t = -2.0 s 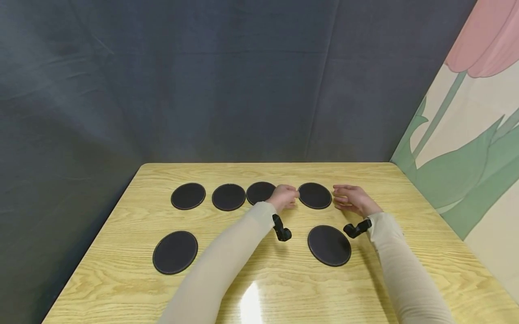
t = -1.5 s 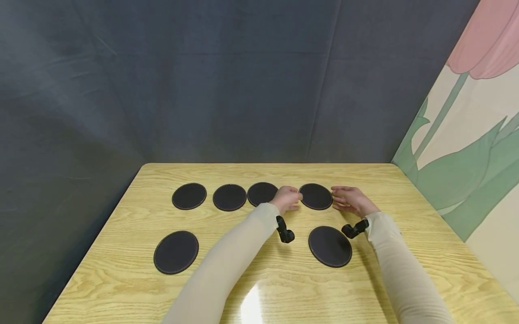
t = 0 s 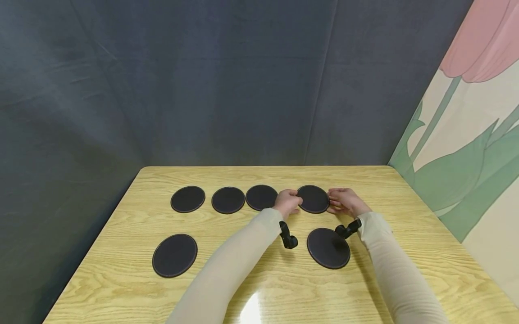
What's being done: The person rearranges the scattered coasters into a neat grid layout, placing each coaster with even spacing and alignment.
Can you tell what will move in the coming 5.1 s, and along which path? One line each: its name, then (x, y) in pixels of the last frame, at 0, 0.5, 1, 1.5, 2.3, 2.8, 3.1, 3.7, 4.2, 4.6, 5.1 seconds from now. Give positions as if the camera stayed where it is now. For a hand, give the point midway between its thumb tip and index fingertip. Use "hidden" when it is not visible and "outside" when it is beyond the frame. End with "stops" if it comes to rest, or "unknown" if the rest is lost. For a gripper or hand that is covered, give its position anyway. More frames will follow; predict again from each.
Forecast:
round black coaster: (313, 199) (309, 195) (304, 192) (302, 191) (300, 191) (297, 193) (296, 194) stops
left hand: (306, 196) (301, 192) (296, 190) (293, 190) (291, 190) (288, 191) (287, 192) stops
right hand: (335, 191) (330, 191) (325, 189) (323, 187) (321, 188) (317, 190) (316, 191) stops

